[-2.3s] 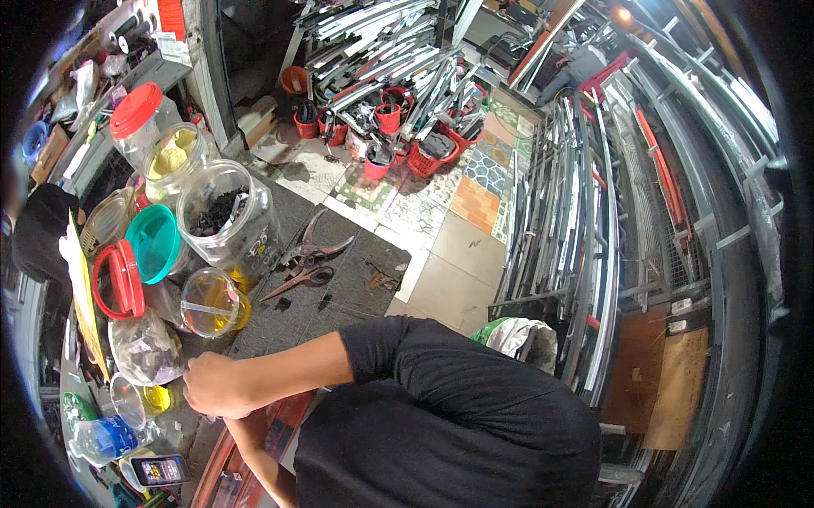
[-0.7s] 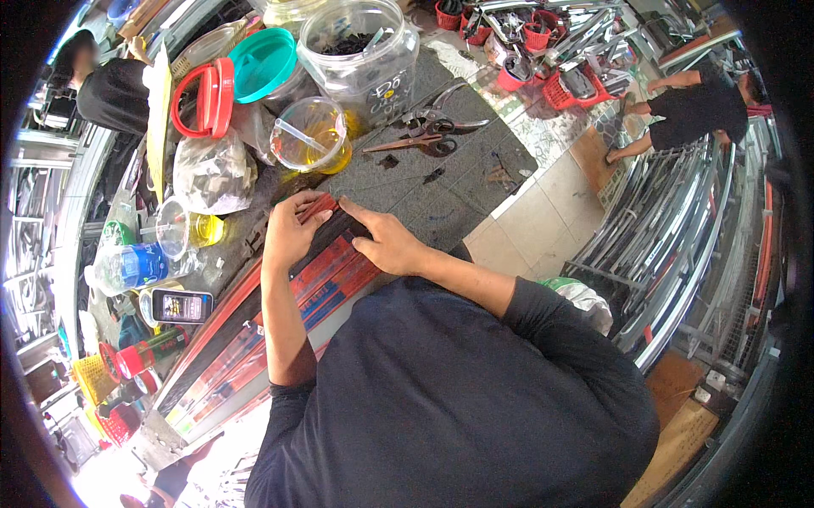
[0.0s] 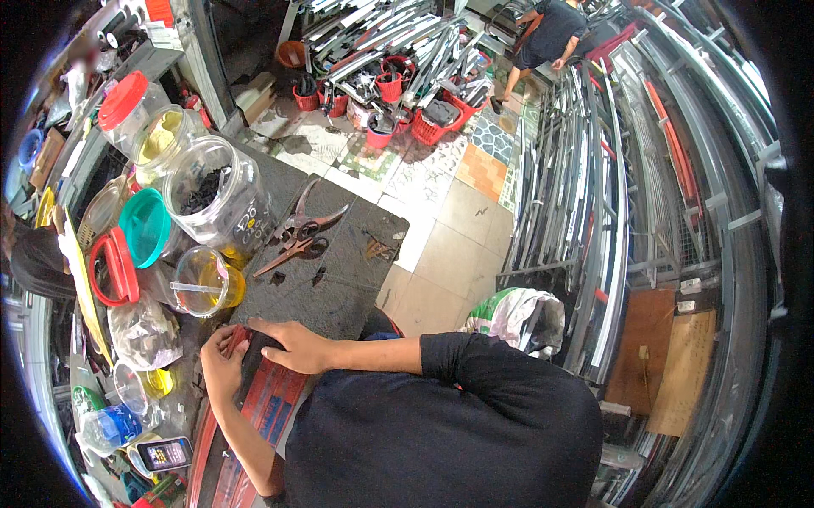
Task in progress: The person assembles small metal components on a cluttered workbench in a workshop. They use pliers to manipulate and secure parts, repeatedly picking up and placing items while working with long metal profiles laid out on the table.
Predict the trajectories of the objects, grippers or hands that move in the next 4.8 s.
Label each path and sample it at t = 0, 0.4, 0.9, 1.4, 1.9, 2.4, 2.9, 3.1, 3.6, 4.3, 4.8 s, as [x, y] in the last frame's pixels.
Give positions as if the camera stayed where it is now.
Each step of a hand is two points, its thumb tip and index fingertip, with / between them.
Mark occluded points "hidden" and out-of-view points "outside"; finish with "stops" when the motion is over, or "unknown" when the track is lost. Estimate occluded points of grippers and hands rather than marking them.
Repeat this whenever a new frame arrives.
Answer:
small black end cap: hidden hidden hidden hidden hidden [302, 266] [319, 289] [319, 279] [301, 271] [332, 255] [264, 312]
left hand: [245, 344]/[238, 330] [250, 354]/[242, 331] [258, 367]/[241, 358] [261, 365]/[245, 360] [262, 364]/[246, 361] [265, 350]/[248, 340] [261, 347]/[246, 338] [262, 348]/[248, 339] [258, 346]/[249, 335] [266, 330]/[258, 322] [257, 339]/[250, 325]
right hand: [267, 354]/[252, 320] [255, 350]/[243, 326] [261, 348]/[256, 331] [257, 343]/[252, 320] [256, 339]/[253, 318] [290, 277]/[289, 269] [315, 303]/[316, 282] [310, 300]/[313, 282] [295, 291]/[292, 271] [325, 271]/[326, 259] [260, 320]/[261, 308]

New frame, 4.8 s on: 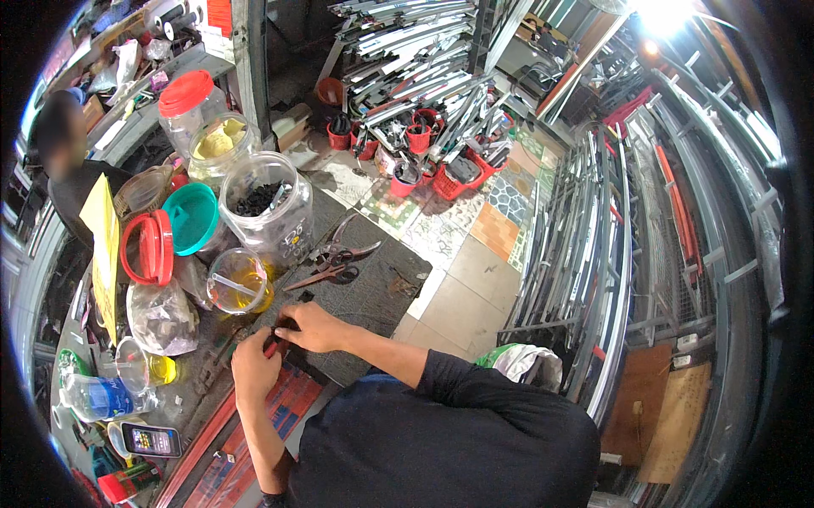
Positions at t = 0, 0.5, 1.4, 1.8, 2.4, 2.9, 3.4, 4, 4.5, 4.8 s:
small black end cap: [285, 326] [284, 332] [287, 332] [279, 337] [287, 335] [278, 335] [280, 333] [279, 347] [282, 356] [285, 362]
left hand: [275, 350]/[269, 335] [276, 356]/[271, 338] [273, 359]/[267, 342] [272, 358]/[265, 340] [277, 356]/[268, 341] [276, 357]/[266, 341] [276, 355]/[264, 336] [278, 368]/[266, 347] [277, 375]/[266, 354] [283, 380]/[270, 359]
right hand: [280, 333]/[282, 322] [281, 340]/[290, 335] [287, 345]/[278, 334] [278, 344]/[274, 335] [290, 344]/[281, 328] [286, 341]/[283, 330] [284, 340]/[279, 325] [284, 358]/[276, 342] [293, 366]/[281, 352] [299, 368]/[284, 354]

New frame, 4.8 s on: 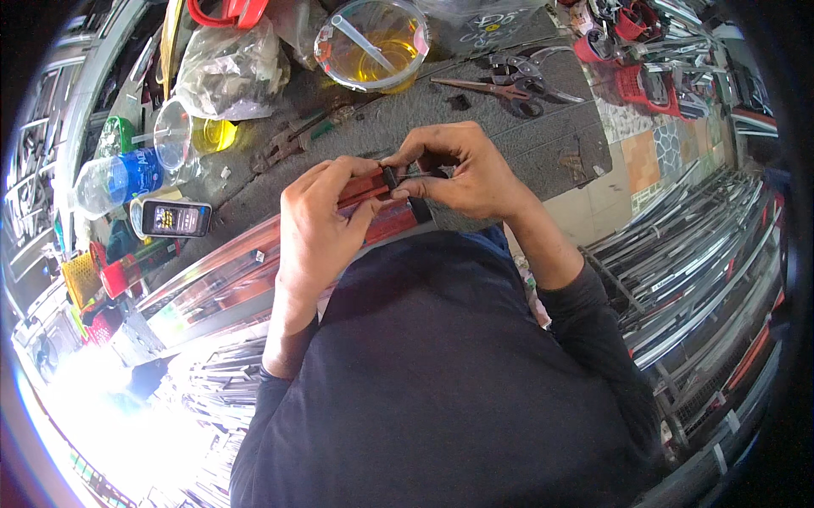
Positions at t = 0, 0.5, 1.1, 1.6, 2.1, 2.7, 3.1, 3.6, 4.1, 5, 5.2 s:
long red metal profile: [235, 249] [230, 255] [230, 262] [237, 269] [237, 264] [222, 262] [207, 274] [190, 284] [182, 295] stops
small black end cap: [389, 178] [386, 179] [382, 194] [392, 204] [386, 202] [375, 177] [358, 179] [343, 178] [341, 183] [336, 191] [338, 192]
black-handled scissors: [499, 91] [499, 91] [499, 91] [499, 91] [499, 91] [511, 90] [576, 147] [495, 154] [375, 207] [392, 195] [393, 198]
thin wire: hidden hidden hidden hidden hidden [440, 197] [447, 232] hidden hidden hidden hidden
left hand: [374, 201]/[370, 167] [372, 209]/[363, 174] [372, 220]/[362, 185] [381, 231]/[373, 196] [377, 227]/[369, 195] [369, 205]/[357, 176] [357, 210]/[341, 179] [343, 217]/[324, 179] [343, 226]/[318, 185] stops
right hand: [405, 194]/[394, 167] [399, 196]/[386, 171] [395, 212]/[379, 186] [405, 223]/[393, 199] [400, 223]/[389, 191] [521, 109]/[541, 84] [543, 159]/[541, 150] [449, 213]/[444, 203] [443, 219]/[441, 205] [436, 232]/[440, 215] [434, 232]/[440, 217]

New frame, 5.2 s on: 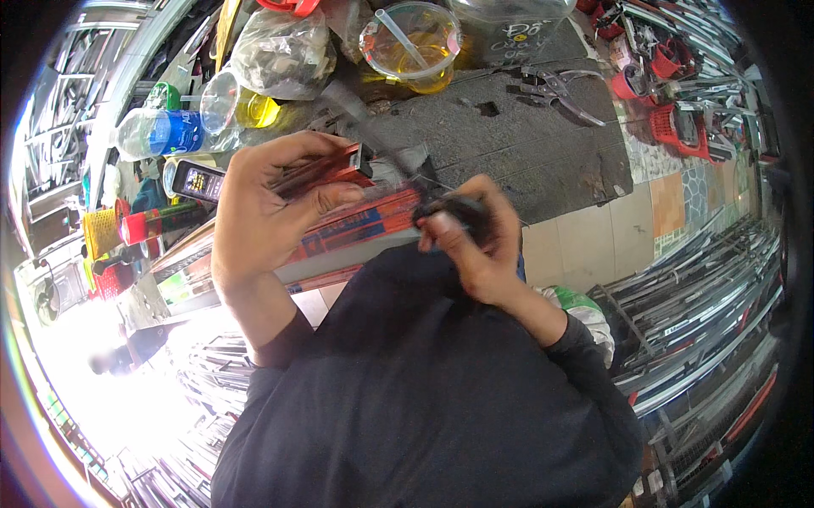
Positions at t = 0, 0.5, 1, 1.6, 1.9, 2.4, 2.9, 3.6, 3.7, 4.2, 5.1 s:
long red metal profile: [200, 236] [251, 199] [254, 198] [256, 187] [262, 187] [267, 177] [251, 188] stops
small black end cap: [362, 160] [352, 167] [413, 133] [423, 121] [486, 108] [558, 81] [674, 161] hidden hidden hidden hidden
black-handled scissors: [413, 178] [444, 203] [544, 149] [549, 133] stops
thin wire: hidden hidden [425, 157] [379, 159] [440, 110] [478, 88] [523, 124] [489, 99] [494, 104] [429, 105] hidden
left hand: [361, 194]/[345, 156] [351, 200]/[337, 157] [400, 144]/[397, 122] [400, 125]/[398, 110] [402, 124]/[404, 111] [398, 115]/[400, 99] [373, 186]/[365, 166] [413, 207]/[407, 182] [445, 211]/[441, 188] [549, 202]/[542, 179] [506, 257]/[487, 255]
right hand: [448, 213]/[455, 201] [452, 214]/[456, 204] [550, 167]/[560, 158] [428, 135]/[445, 120] [464, 111]/[466, 114] [538, 85]/[552, 90] [664, 156]/[671, 155] unknown

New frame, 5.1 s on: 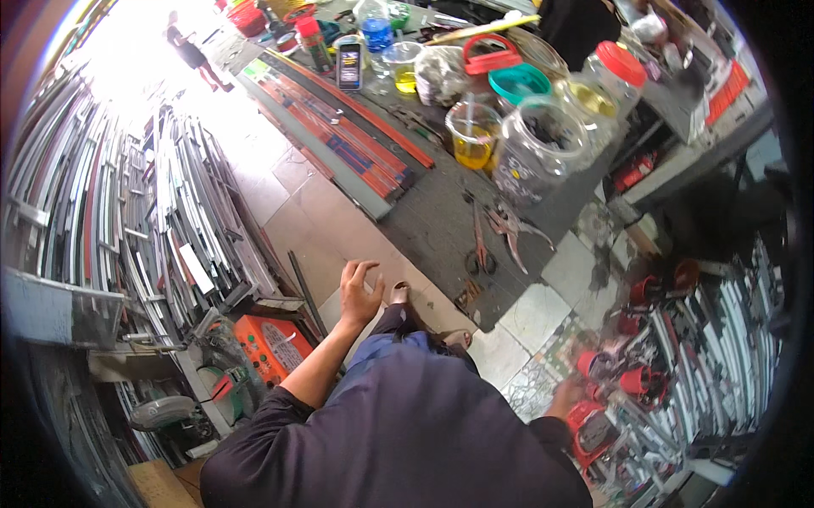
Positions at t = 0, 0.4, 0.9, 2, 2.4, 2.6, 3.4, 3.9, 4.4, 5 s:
thin wire: hidden hidden hidden [261, 68] [253, 62] [250, 58] [237, 47] [239, 48] [243, 53] [237, 48]
left hand: [383, 279]/[377, 263] [313, 308]/[311, 310] [270, 171]/[274, 172] [257, 69]/[258, 67] [243, 63]/[244, 61] [244, 62]/[245, 60] [239, 53]/[238, 55] [242, 56]/[243, 57] [246, 60]/[246, 61] [240, 66]/[243, 58]
right hand: [582, 367]/[573, 370] [441, 328]/[446, 336] [293, 190]/[299, 191] [274, 86]/[281, 82] [276, 88]/[280, 84] [277, 88]/[280, 84] [282, 64]/[289, 61] [283, 64]/[294, 62] [279, 65]/[289, 64] [257, 75]/[263, 69]

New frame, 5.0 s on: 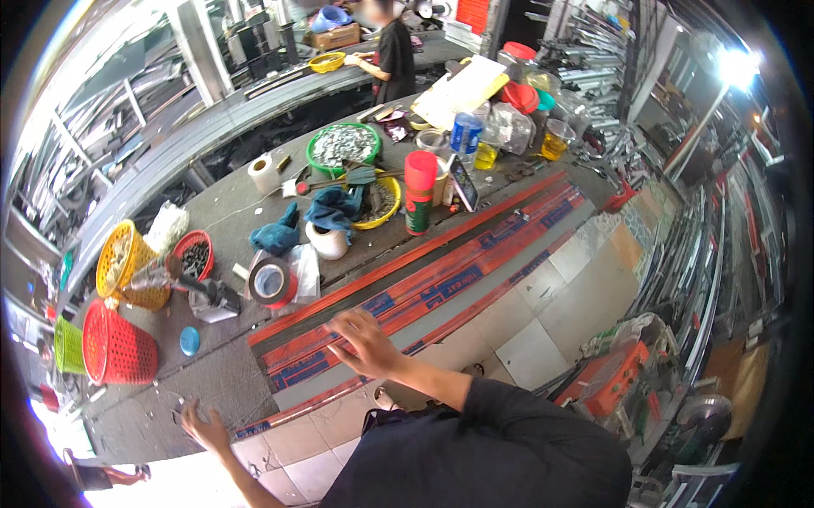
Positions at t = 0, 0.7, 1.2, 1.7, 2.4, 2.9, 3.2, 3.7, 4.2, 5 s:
metal locking pliers: hidden [585, 154] [585, 154] [585, 154] [585, 154] [585, 157] [592, 152] [608, 117] [583, 125] [567, 123]
left hand: [213, 412]/[198, 400] [532, 340]/[534, 329] [577, 286]/[576, 281] [598, 204]/[599, 199] [573, 184]/[566, 171] [570, 185]/[562, 174] [572, 185]/[564, 173] [575, 184]/[568, 171] [582, 182]/[574, 168] [575, 185]/[570, 170]
right hand: [336, 348]/[336, 330] [520, 335]/[520, 328] [575, 276]/[572, 274] [597, 179]/[599, 174] [562, 165]/[558, 158] [558, 170]/[553, 161] [562, 164]/[557, 156] [585, 126]/[583, 125] [576, 124]/[579, 131] [551, 135]/[551, 143]

